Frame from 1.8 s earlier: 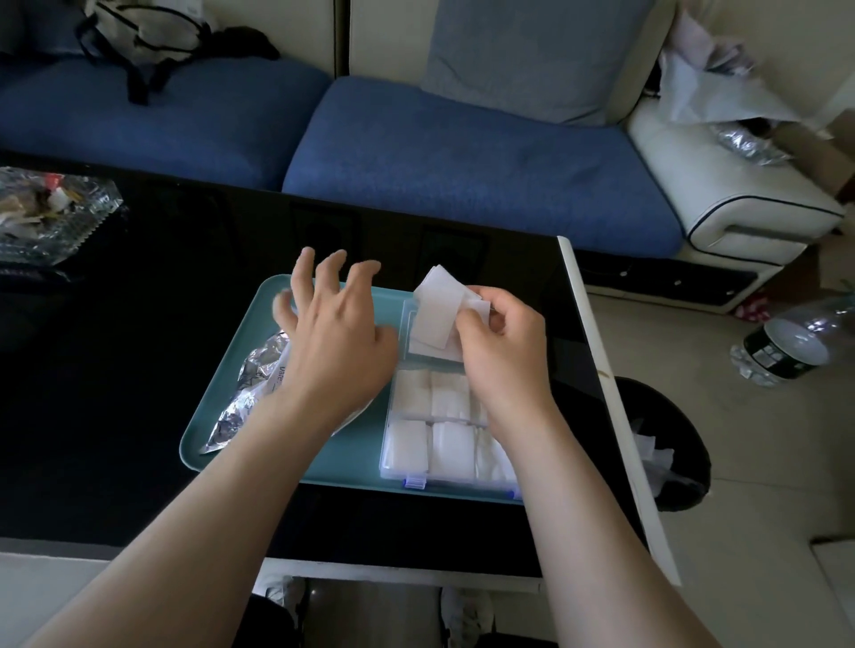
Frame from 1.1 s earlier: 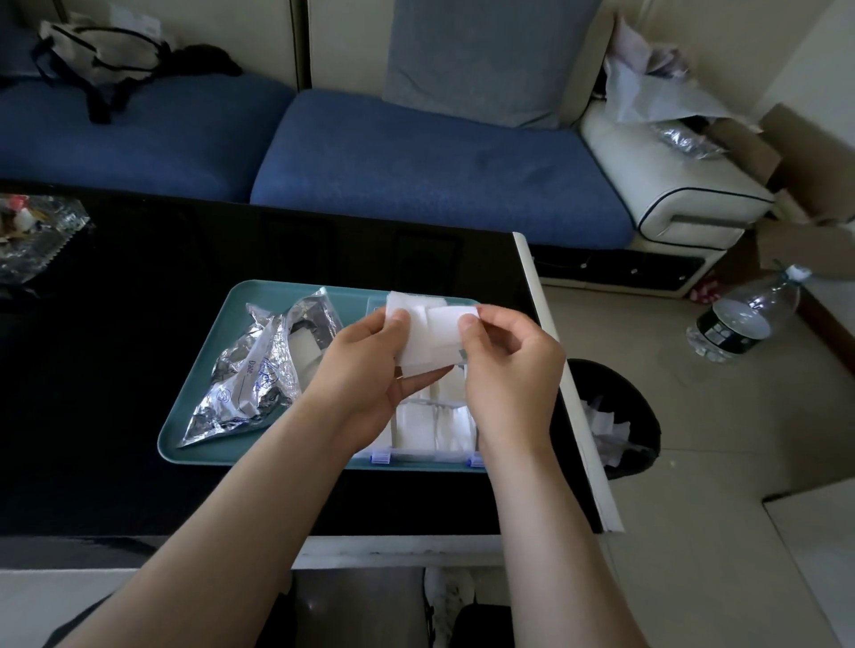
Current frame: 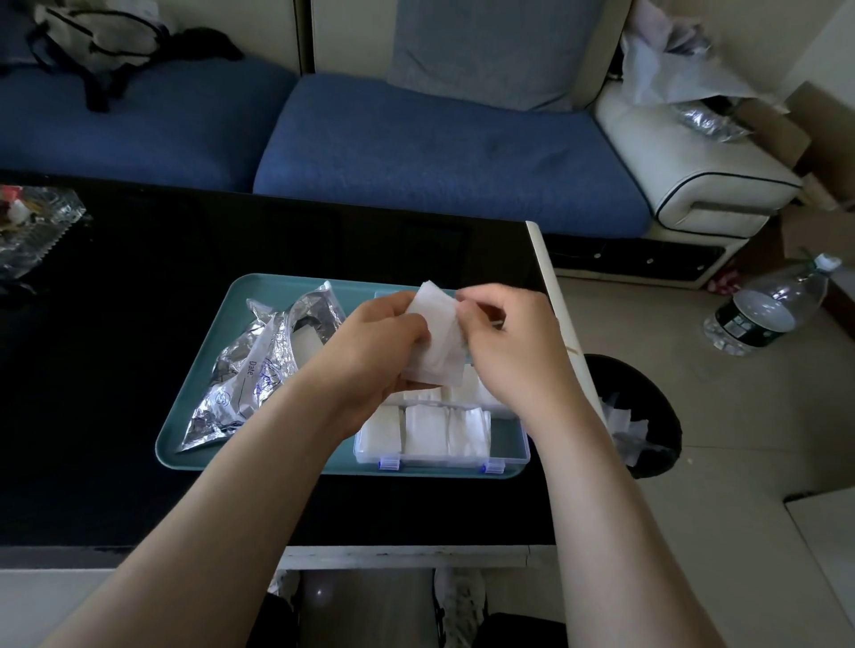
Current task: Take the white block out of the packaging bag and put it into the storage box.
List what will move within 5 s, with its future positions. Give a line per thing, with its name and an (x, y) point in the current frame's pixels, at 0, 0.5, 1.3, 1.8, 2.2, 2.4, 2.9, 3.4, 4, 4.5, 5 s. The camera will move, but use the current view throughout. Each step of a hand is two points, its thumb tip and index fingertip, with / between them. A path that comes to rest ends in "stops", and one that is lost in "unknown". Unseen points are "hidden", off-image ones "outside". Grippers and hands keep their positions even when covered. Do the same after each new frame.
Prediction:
stack of white pads: (436, 334) (442, 322) (435, 320) (415, 314) (420, 325) (428, 338) (443, 319) (445, 329) (433, 338) (437, 338) (466, 357)
left hand: (419, 340)/(447, 314) (412, 343)/(433, 322) (415, 307)/(442, 317) (394, 300)/(416, 302) (397, 304)/(426, 311) (410, 318)/(447, 323) (416, 306)/(421, 318) (420, 304)/(421, 299) (427, 309)/(429, 329) (421, 310)/(462, 335) (448, 314)/(479, 362)
right hand: (464, 301)/(452, 288) (507, 296)/(498, 279) (448, 307)/(454, 294) (438, 317)/(440, 300) (442, 299)/(437, 283) (437, 309)/(436, 293) (450, 305)/(454, 281) (476, 306)/(463, 287) (409, 361)/(409, 325) (409, 369)/(427, 312) (472, 348)/(460, 324)

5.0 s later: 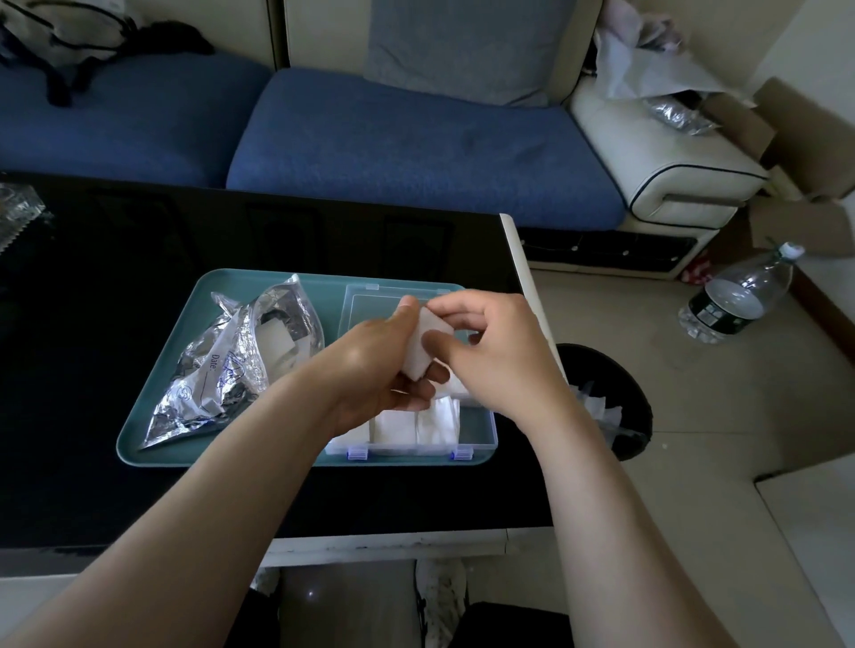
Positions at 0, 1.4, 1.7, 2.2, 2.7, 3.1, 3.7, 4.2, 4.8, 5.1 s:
stack of white pads: (426, 343) (470, 427) (469, 425) (468, 422) stops
stack of white pads: (275, 343) (275, 343) (275, 343) (284, 354) (292, 363) (300, 372) (305, 372) (329, 280) (396, 270) (406, 261)
silver foil packaging bag: (236, 361) (236, 361) (236, 361) (202, 367) (240, 359) (233, 373) (231, 370) (219, 365) stops
left hand: (412, 302)/(444, 350) (423, 432)/(446, 419) (425, 429)/(445, 426) (290, 330)/(304, 316) (249, 359)/(261, 336) (285, 384)/(298, 349) (304, 372)/(295, 364) (344, 284)/(329, 276) (382, 286)/(389, 273) (386, 281)/(396, 270)
right hand: (435, 335)/(422, 311) (472, 405)/(479, 394) (481, 390)/(469, 384) (396, 355)/(367, 346) (334, 349)/(306, 341) (330, 350)/(302, 348) (344, 349)/(318, 346) (357, 284)/(349, 260) (429, 263)/(429, 232) (437, 251)/(434, 236)

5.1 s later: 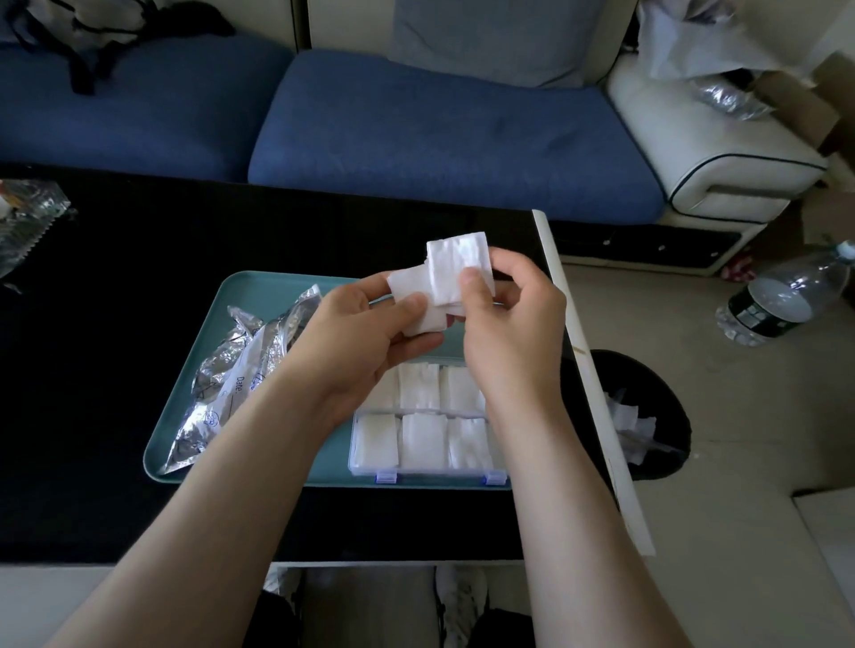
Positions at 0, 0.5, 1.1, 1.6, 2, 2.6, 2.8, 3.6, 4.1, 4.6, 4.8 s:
stack of white pads: (442, 279) (428, 281) (425, 294) (429, 308) (411, 304) (409, 300) (414, 314) (423, 303) (416, 312) (423, 312) (461, 337)
left hand: (420, 299)/(430, 286) (402, 311)/(418, 297) (406, 299)/(425, 291) (405, 305)/(425, 295) (395, 308)/(415, 298) (381, 306)/(401, 291) (388, 299)/(417, 297) (396, 297)/(424, 289) (397, 292)/(428, 295) (426, 335)/(430, 312) (412, 358)/(426, 342)
right hand: (476, 268)/(473, 252) (458, 272)/(450, 265) (459, 282)/(468, 260) (452, 289)/(444, 286) (483, 276)/(481, 265) (475, 284)/(463, 269) (425, 296)/(433, 271) (458, 285)/(455, 285) (436, 297)/(436, 286) (434, 316)/(426, 316) (474, 339)/(462, 324)

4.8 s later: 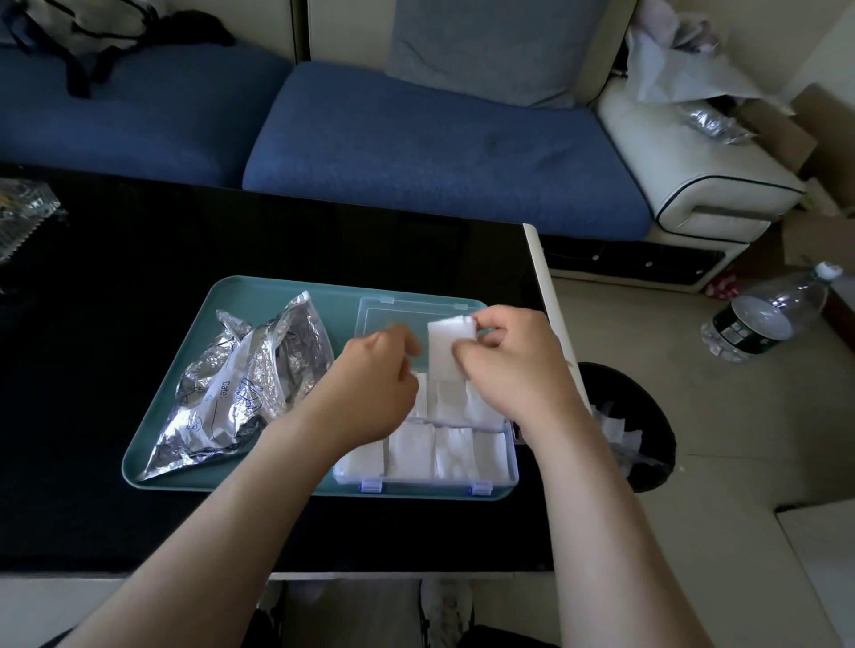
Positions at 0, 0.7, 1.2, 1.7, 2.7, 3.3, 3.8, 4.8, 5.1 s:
stack of white pads: (450, 346) (487, 452) stops
stack of white pads: hidden hidden hidden hidden (286, 404) (296, 383) (308, 366) (321, 379) (319, 363)
silver foil packaging bag: (242, 382) (242, 382) (242, 382) (242, 382) (278, 394) (276, 392) (279, 385) (290, 384) (286, 380)
left hand: (401, 366)/(415, 350) (449, 477)/(474, 439) (447, 477)/(471, 443) (416, 402)/(440, 391) (250, 371)/(242, 351) (251, 348)/(250, 330) (269, 321)/(269, 320) (279, 316)/(300, 335) (278, 312)/(290, 337)
right hand: (463, 348)/(451, 333) (507, 442)/(506, 414) (505, 436)/(501, 408) (493, 423)/(504, 407) (306, 396)/(282, 398) (284, 410)/(284, 355) (300, 330)/(310, 345) (315, 349)/(322, 365) (331, 376)/(323, 360)

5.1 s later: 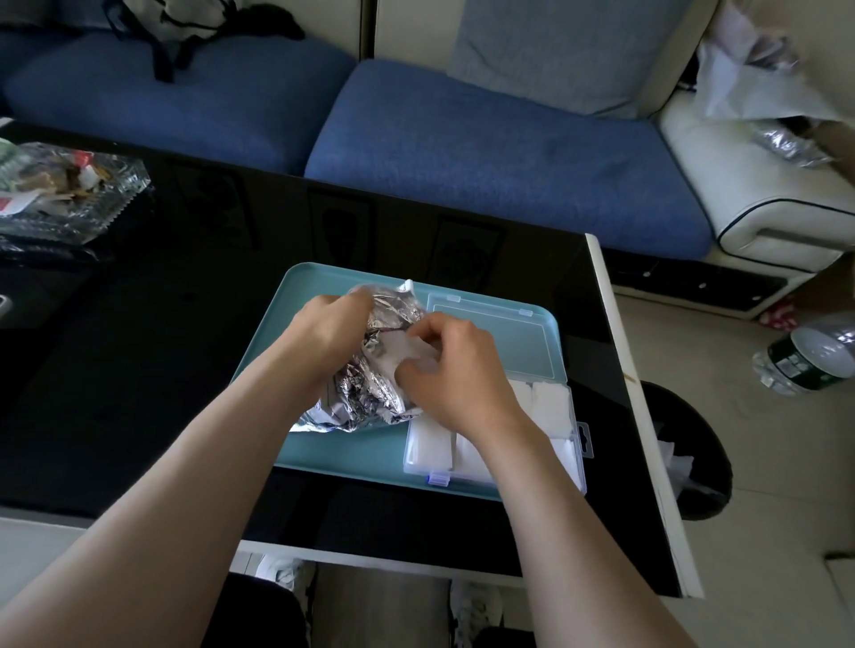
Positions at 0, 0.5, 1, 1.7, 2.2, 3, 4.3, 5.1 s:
stack of white pads: (401, 354) (403, 354) (420, 325) (426, 314) (455, 277) (500, 304) (502, 302) (519, 341)
silver foil packaging bag: (359, 367) (357, 373) (371, 378) (327, 362) (305, 352) stops
left hand: (370, 301)/(373, 326) (381, 331)/(367, 337) (430, 329)/(379, 271) (365, 339)/(363, 339) (430, 252)/(398, 241) (481, 304)/(479, 303) (474, 295)/(487, 299) (521, 358)/(528, 339)
right hand: (411, 368)/(404, 352) (402, 351)/(417, 372) (423, 318)/(425, 337) (444, 302)/(449, 319) (474, 276)/(465, 274) (555, 313)/(557, 337) (549, 317)/(534, 296) (562, 307)/(548, 297)

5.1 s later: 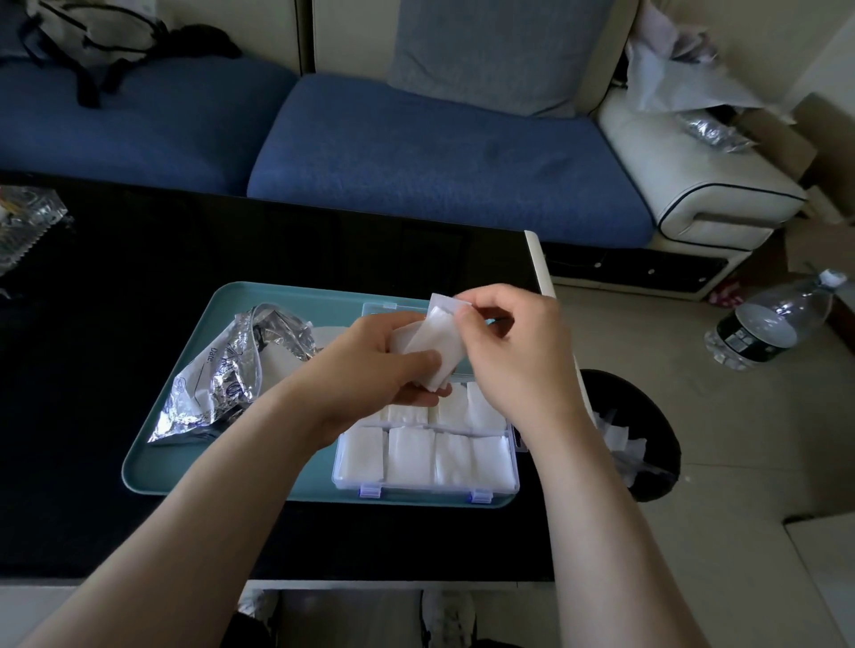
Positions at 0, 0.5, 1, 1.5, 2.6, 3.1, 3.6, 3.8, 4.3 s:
stack of white pads: (433, 343) (427, 332) (434, 330) (423, 332) (470, 332) (453, 431) (413, 450) stops
left hand: (436, 360)/(445, 340) (402, 316)/(423, 327) (398, 311)/(425, 332) (394, 301)/(422, 327) (397, 336)/(398, 347) (408, 492)/(427, 412) (374, 448)/(411, 417) (400, 470)/(415, 420) (376, 424)/(400, 440)
right hand: (469, 306)/(456, 297) (460, 317)/(452, 301) (449, 325)/(447, 309) (442, 323)/(440, 301) (484, 324)/(466, 295) (461, 416)/(443, 397) (426, 442)/(427, 420) (421, 441)/(431, 421) (406, 482)/(400, 416)

